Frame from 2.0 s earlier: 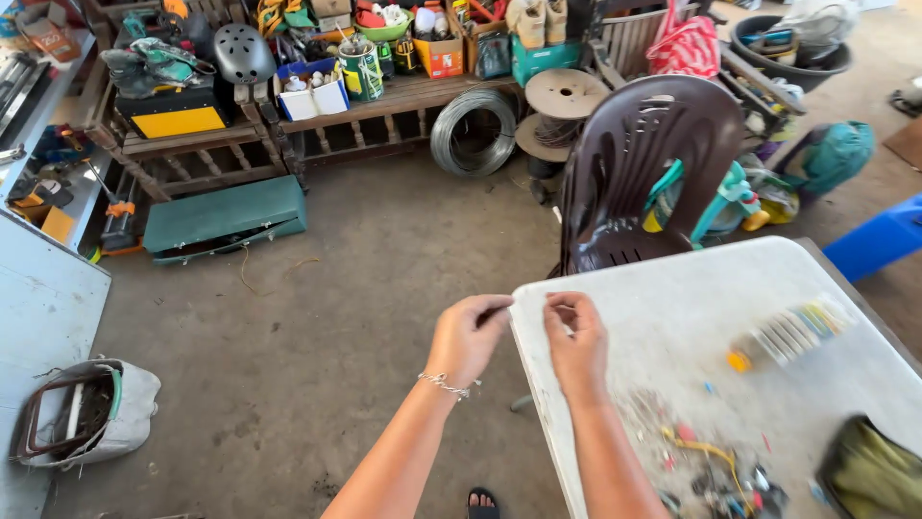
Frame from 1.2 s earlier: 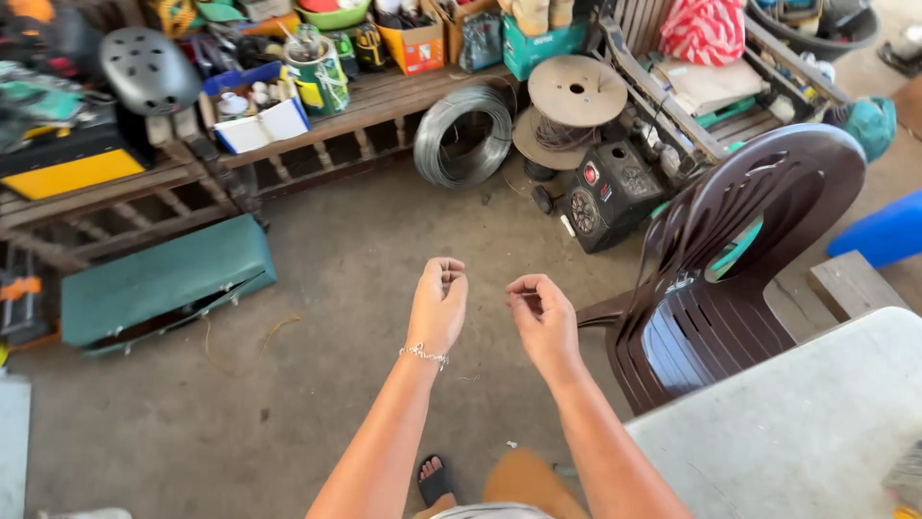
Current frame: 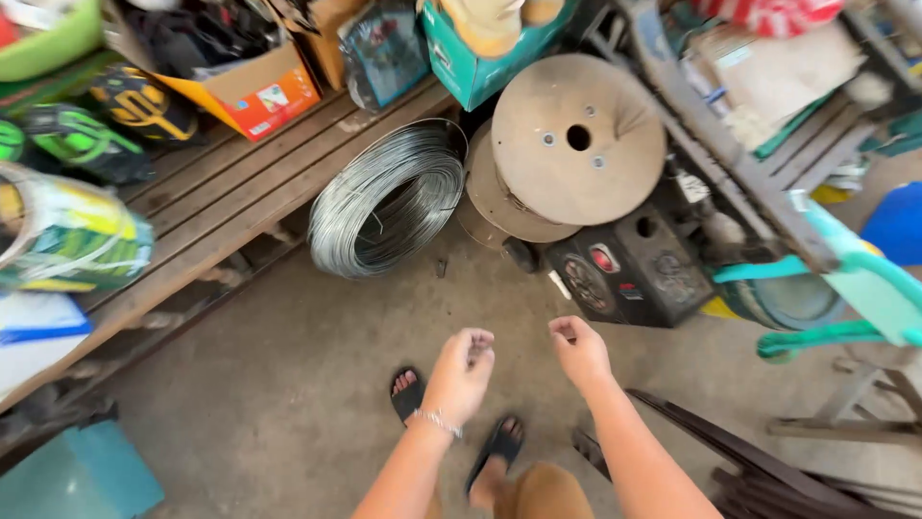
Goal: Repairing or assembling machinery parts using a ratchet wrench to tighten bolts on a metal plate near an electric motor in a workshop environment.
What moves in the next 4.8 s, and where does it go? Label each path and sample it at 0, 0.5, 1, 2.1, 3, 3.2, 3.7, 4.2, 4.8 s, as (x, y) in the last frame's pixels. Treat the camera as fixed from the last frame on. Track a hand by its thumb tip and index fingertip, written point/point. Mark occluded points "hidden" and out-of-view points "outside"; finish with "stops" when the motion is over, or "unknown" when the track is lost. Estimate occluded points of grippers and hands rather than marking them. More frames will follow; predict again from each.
dark metal pipe fitting with wire: (521, 255) (521, 255) (513, 262) (375, 174) (304, 69) (290, 50) outside (124, 5) (257, 37)
left hand: (489, 356)/(487, 341) (474, 321)/(472, 316) (473, 311)/(470, 303) (336, 162)/(395, 160) (242, 62)/(292, 58) (233, 46)/(289, 32) (188, 6)/(233, 22) (155, 49)/outside (274, 73)/(224, 22)
right hand: (556, 338)/(552, 328) (528, 282)/(540, 262) (503, 274)/(520, 269) (372, 217)/(381, 115) outside outside outside (72, 10)/outside (244, 41)/outside

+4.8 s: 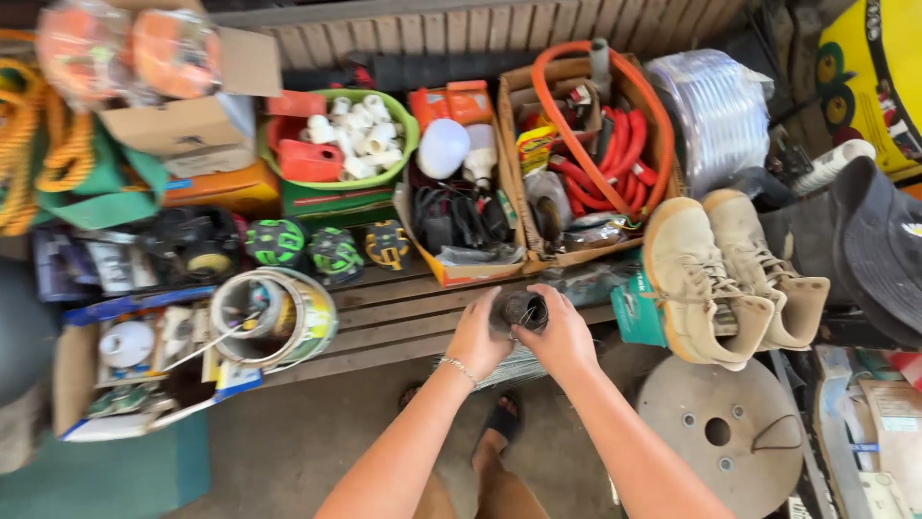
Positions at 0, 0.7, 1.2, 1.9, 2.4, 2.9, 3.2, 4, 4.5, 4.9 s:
dark metal pipe fitting with wire: (519, 310) (526, 292) (521, 297) (523, 293) (524, 285) stops
left hand: (516, 339)/(501, 289) (525, 335)/(510, 303) (528, 318)/(514, 277) (529, 311)/(517, 270) (577, 317)/(562, 269) (657, 339)/(604, 278) (653, 383)/(605, 313) (915, 470)/(864, 387) outside outside
right hand: (514, 331)/(533, 290) (530, 309)/(530, 276) (540, 291)/(533, 263) (543, 300)/(531, 264) (598, 307)/(597, 284) (668, 333)/(671, 308) (655, 397)/(656, 363) outside outside outside

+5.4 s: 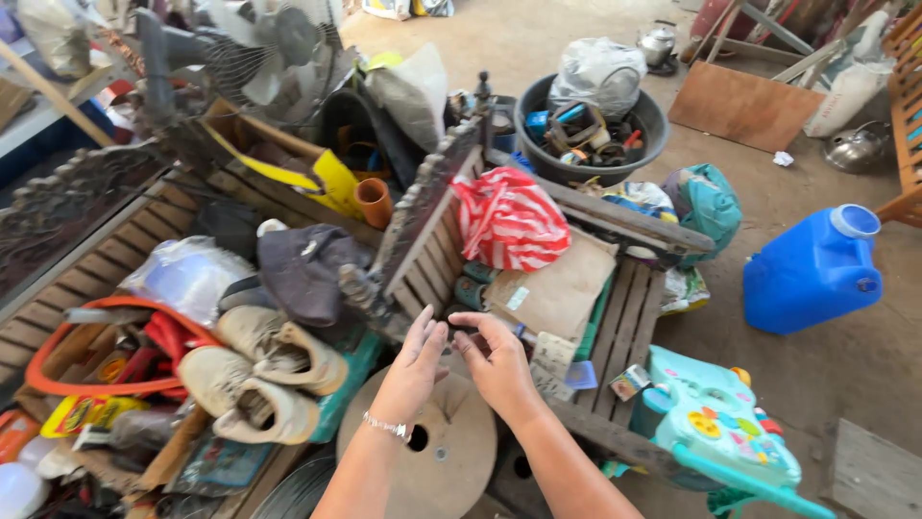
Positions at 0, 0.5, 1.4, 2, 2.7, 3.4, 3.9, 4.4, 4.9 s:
green plastic tool case: (594, 320) (594, 320) (594, 320) (594, 320) (594, 320) (595, 309) (601, 289) (623, 300) (648, 310)
left hand: (440, 328)/(429, 306) (552, 341)/(529, 321) (605, 431)/(589, 402) (605, 378)/(587, 358) (606, 336)/(590, 305) (574, 330)/(574, 287) (584, 308)/(570, 267) (579, 321)/(574, 282) (581, 331)/(571, 298)
right hand: (459, 335)/(457, 316) (581, 338)/(576, 322) (641, 451)/(635, 432) (649, 383)/(640, 370) (614, 325)/(610, 322) (592, 310)/(590, 315) (602, 292)/(601, 288) (627, 303)/(630, 300) (653, 312)/(657, 307)

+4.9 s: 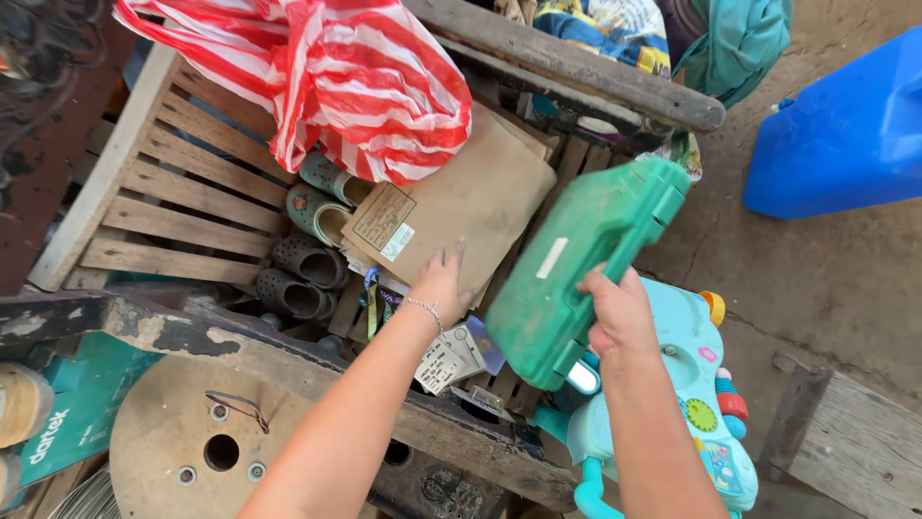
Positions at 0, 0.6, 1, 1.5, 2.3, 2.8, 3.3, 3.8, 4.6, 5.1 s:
green plastic tool case: (576, 270) (575, 285) (390, 439) outside hidden hidden outside outside outside outside
left hand: (472, 294)/(459, 235) (446, 302)/(449, 304) (220, 441)/(302, 406) outside unknown
right hand: (584, 274)/(593, 265) (599, 320)/(612, 310) outside outside unknown

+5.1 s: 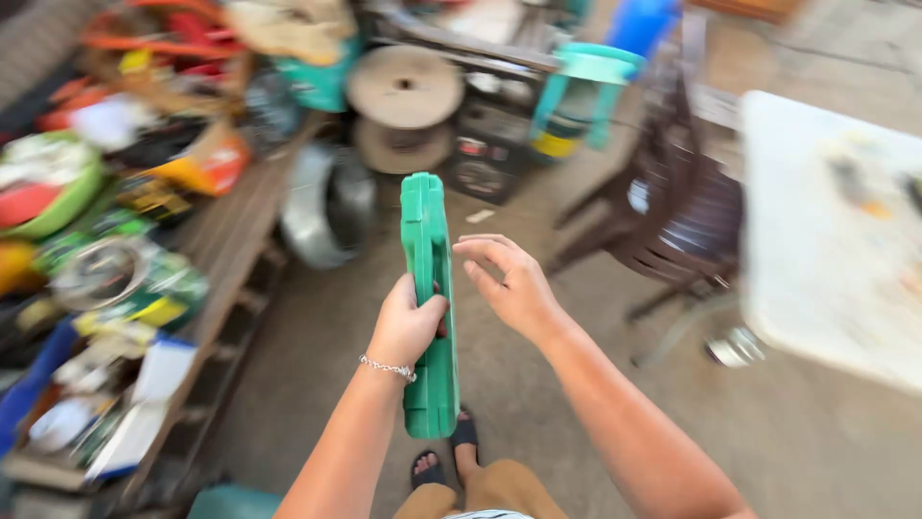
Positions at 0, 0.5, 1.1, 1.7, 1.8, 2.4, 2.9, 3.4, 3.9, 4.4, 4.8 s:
green plastic tool case: (428, 303) (738, 318) outside outside (919, 205) outside (910, 212) (895, 219) (895, 218) (892, 192) (878, 203)
olive green cloth with black trim: (913, 192) (913, 192) (913, 192) (913, 192) (913, 192) (921, 203) (908, 178) (826, 144) (849, 161) (898, 217) (901, 248)
left hand: (448, 295)/(444, 285) (760, 323)/(747, 307) outside outside outside/(921, 195) outside (910, 176)/(880, 169) (890, 184)/(854, 175) (892, 183)/(853, 177) (900, 180)/(864, 173) (879, 183)/(850, 179)
right hand: (471, 262)/(462, 241) (787, 341)/(782, 317) outside outside outside (905, 221)/outside outside (863, 157)/(860, 138) (886, 171)/(880, 151) outside outside

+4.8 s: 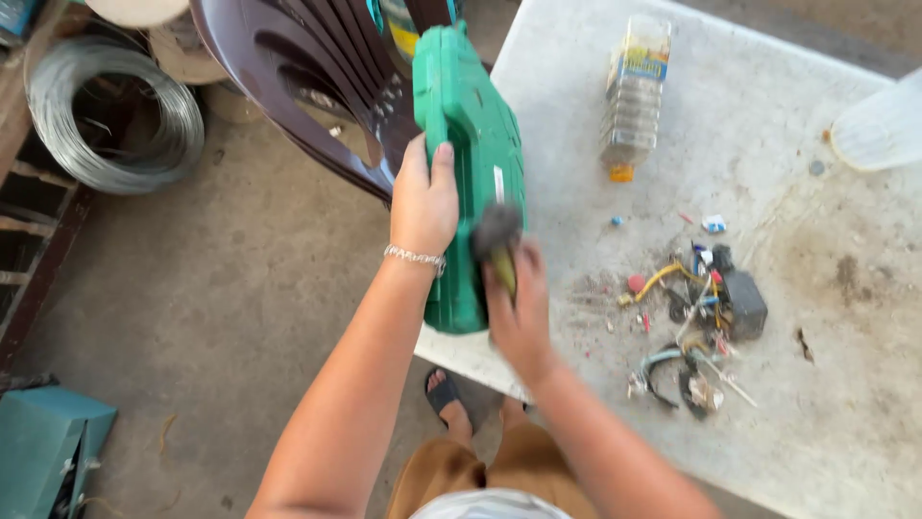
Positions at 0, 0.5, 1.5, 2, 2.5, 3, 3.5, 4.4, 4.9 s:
green plastic tool case: (468, 173) (466, 178) (495, 189) (480, 185) (485, 173) (488, 169) (495, 171) (492, 172) (474, 185)
olive green cloth with black trim: (498, 245) (487, 193) (647, 126) (534, 200) (536, 200) (480, 113) (473, 78) (522, 225) (475, 124)
left hand: (445, 143)/(437, 130) (445, 143)/(445, 129) (486, 196)/(522, 175) (462, 170)/(426, 105) (492, 119)/(420, 94) (501, 146)/(439, 105) (509, 143)/(443, 98) (502, 136)/(446, 92) (463, 147)/(428, 102)
right hand: (493, 270)/(492, 237) (498, 225)/(493, 182) (673, 105)/(675, 73) (542, 235)/(528, 203) (530, 221)/(514, 194) (480, 130)/(467, 130) (476, 97)/(458, 96) (517, 226)/(501, 217) (466, 125)/(461, 94)

